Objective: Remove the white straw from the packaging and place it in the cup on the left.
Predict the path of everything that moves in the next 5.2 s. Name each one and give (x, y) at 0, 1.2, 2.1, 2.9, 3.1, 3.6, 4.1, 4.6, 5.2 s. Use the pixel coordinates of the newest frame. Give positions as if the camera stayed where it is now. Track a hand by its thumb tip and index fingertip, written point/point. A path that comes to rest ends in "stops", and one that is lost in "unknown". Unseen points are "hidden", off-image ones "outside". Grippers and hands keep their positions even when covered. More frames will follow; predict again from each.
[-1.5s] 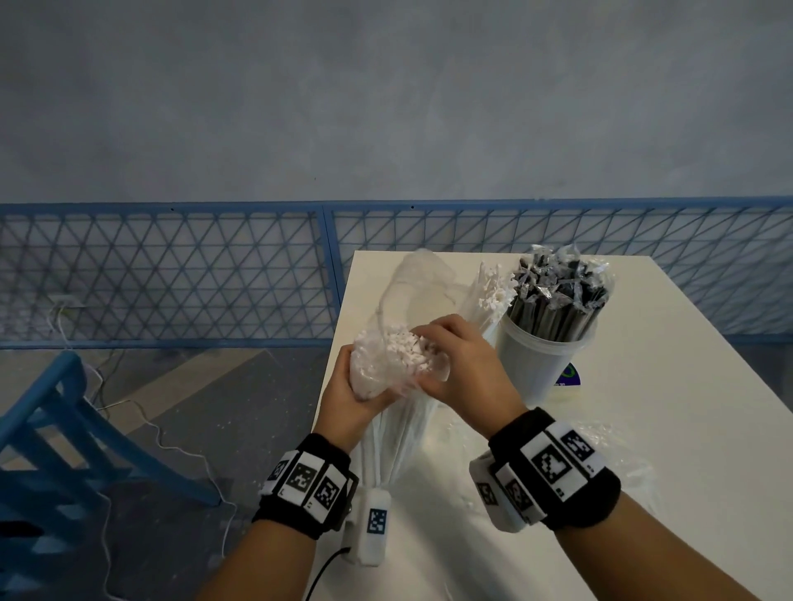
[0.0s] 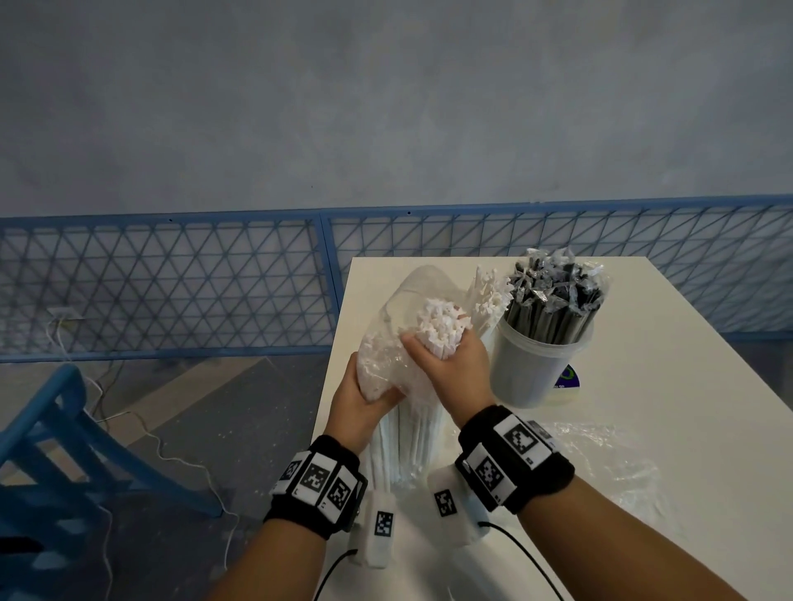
clear plastic straw bag: (399, 372) (394, 368) (395, 366) (370, 364) (376, 365) (380, 363) (379, 364) (385, 363) (400, 379)
first bundle of white straws: (430, 366) (473, 282) (520, 263) (540, 236) (496, 254) (467, 317) (461, 306) (470, 312) (470, 312)
second bundle of white straws: hidden hidden hidden (384, 390) (388, 390) (391, 391) (393, 390) (394, 391) (410, 392)
left hand: (413, 387)/(388, 347) (405, 385)/(383, 349) (393, 379)/(374, 345) (368, 370)/(347, 350) (374, 370)/(351, 348) (378, 372)/(356, 346) (377, 369)/(358, 344) (396, 374)/(368, 346) (415, 392)/(390, 347)
right hand: (399, 338)/(413, 319) (434, 275)/(449, 264) (464, 272)/(472, 273) (493, 228)/(515, 228) (459, 256)/(480, 248) (440, 282)/(464, 270) (448, 296)/(452, 273) (403, 339)/(404, 312) (388, 377)/(393, 357)

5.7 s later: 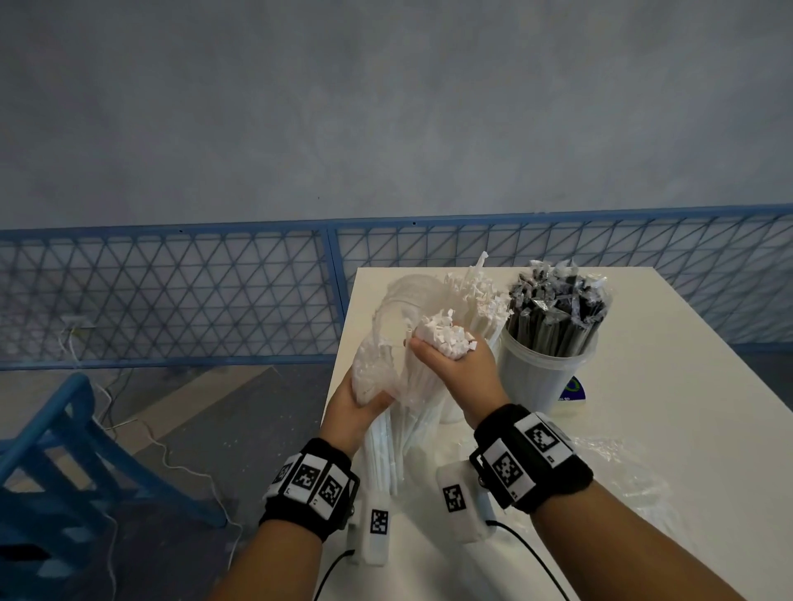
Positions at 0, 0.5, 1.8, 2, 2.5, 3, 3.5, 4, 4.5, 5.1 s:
clear plastic straw bag: (394, 378) (396, 375) (385, 387) (388, 384) (374, 379) (381, 377) (382, 376) (384, 376) (382, 376) (398, 387)
second bundle of white straws: (429, 372) (438, 365) (515, 308) (530, 305) (534, 260) (480, 305) (463, 320) (457, 312) (471, 319) hidden
third bundle of white straws: hidden hidden (380, 430) (380, 431) (368, 422) (378, 423) (379, 424) (379, 424) (378, 423) (395, 424)
left hand: (406, 389)/(384, 353) (401, 390)/(381, 359) (387, 390)/(376, 373) (389, 388)/(379, 373) (383, 374)/(361, 371) (389, 380)/(365, 373) (387, 378)/(364, 372) (387, 378)/(366, 369) (392, 382)/(371, 371) (426, 441)/(395, 369)
right hand: (410, 341)/(416, 329) (412, 354)/(415, 337) (488, 288)/(496, 285) (503, 280)/(511, 278) (496, 255)/(521, 254) (465, 267)/(486, 260) (441, 324)/(476, 283) (446, 311)/(462, 290) (426, 333)/(420, 330) (377, 417)/(384, 374)

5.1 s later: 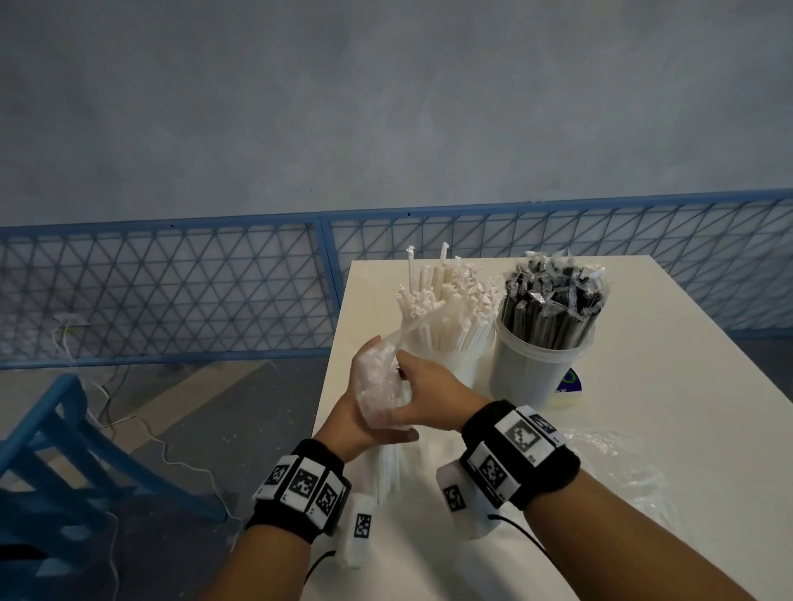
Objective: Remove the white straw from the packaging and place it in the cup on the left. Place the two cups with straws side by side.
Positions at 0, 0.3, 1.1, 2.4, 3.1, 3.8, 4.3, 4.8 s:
clear plastic straw bag: (390, 384) (395, 392) (395, 385) (362, 383) (374, 380) (371, 378) (507, 440) (612, 470)
third bundle of white straws: (388, 421) (397, 411) (426, 346) (536, 235) (464, 300) (460, 319) hidden hidden
left hand: (418, 439)/(388, 365) (422, 444)/(412, 371) (373, 359)/(390, 352) (320, 365)/(341, 375) (337, 357)/(364, 362) (321, 361)/(356, 359) (443, 401)/(413, 373) (531, 402)/(526, 437)
right hand: (368, 415)/(376, 371) (372, 384)/(381, 370) (399, 320)/(398, 320) (491, 220)/(501, 225) (440, 292)/(464, 273) (468, 399)/(481, 373) (598, 429)/(589, 428) (712, 444)/(703, 448)

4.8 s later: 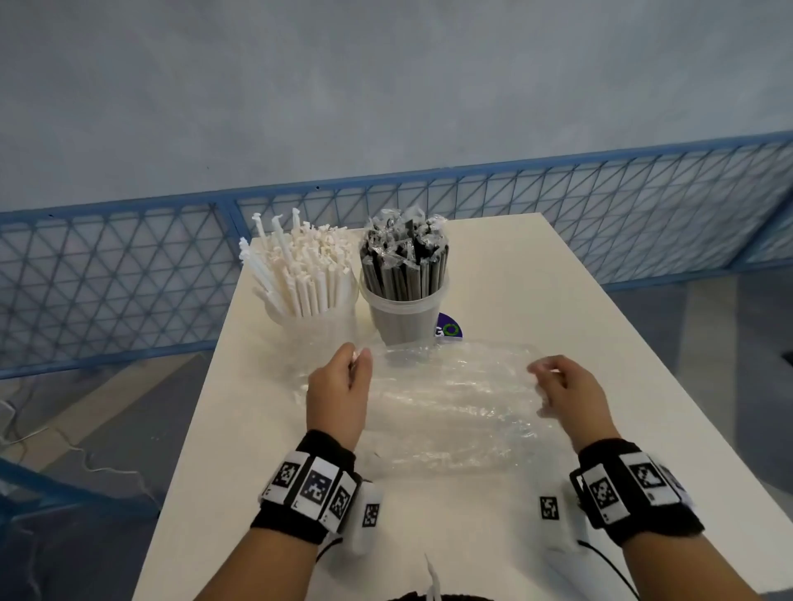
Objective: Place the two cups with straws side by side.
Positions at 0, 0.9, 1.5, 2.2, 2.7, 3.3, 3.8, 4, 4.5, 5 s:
clear plastic straw bag: (446, 403) (455, 415) (468, 420) (465, 426) (425, 412) stops
left hand: (368, 350)/(356, 382) (361, 343)/(364, 339) (398, 365)/(402, 343) (449, 473)/(426, 390) (387, 330)/(331, 301) (295, 317)/(277, 259) (304, 285)/(288, 228) (299, 261)/(276, 205) (291, 297)/(267, 217) (302, 252)/(292, 218)
right hand: (537, 369)/(529, 374) (479, 447)/(492, 400) (475, 452)/(488, 401) (495, 471)/(516, 400) (467, 378)/(476, 361) (285, 319)/(327, 260) (277, 269)/(305, 229) (272, 238)/(298, 199) (282, 297)/(341, 223) (287, 236)/(307, 203)

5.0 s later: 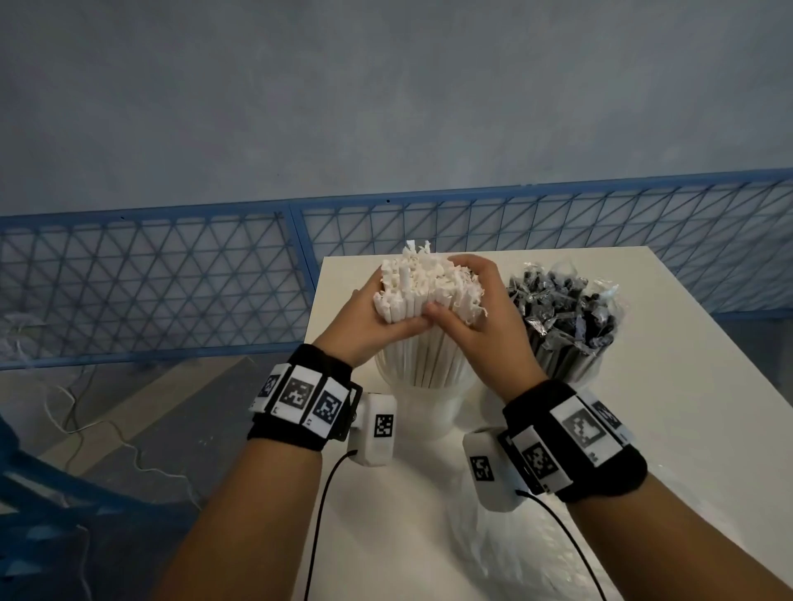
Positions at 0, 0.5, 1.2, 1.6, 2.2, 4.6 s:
clear plastic straw bag: (564, 533) (564, 533) (564, 533) (576, 548) (608, 595) hidden
left hand: (439, 323)/(417, 271) (446, 353)/(424, 298) (444, 468)/(422, 460) (538, 525)/(536, 459) (544, 481)/(473, 404) unknown
right hand: (425, 305)/(449, 262) (428, 339)/(444, 298) (551, 441)/(549, 423) (564, 537)/(571, 458) (619, 533)/(625, 538) unknown

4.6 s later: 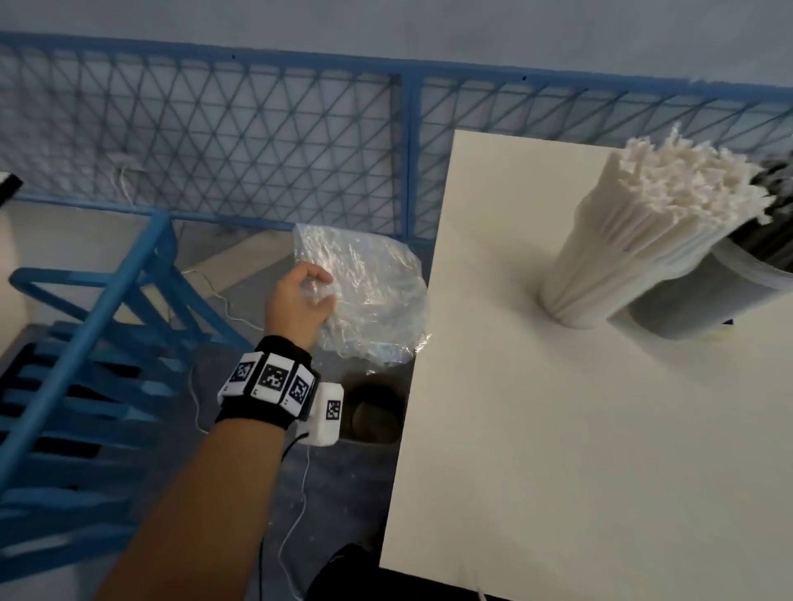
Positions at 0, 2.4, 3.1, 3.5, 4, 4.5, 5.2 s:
clear cup for white straws: (613, 266) (613, 266) (613, 266) (613, 266) (613, 266) (612, 281) (662, 182)
cup of black wrapped straws: (731, 266) (731, 266) (731, 266) (731, 266) (731, 266) (738, 255) (781, 168)

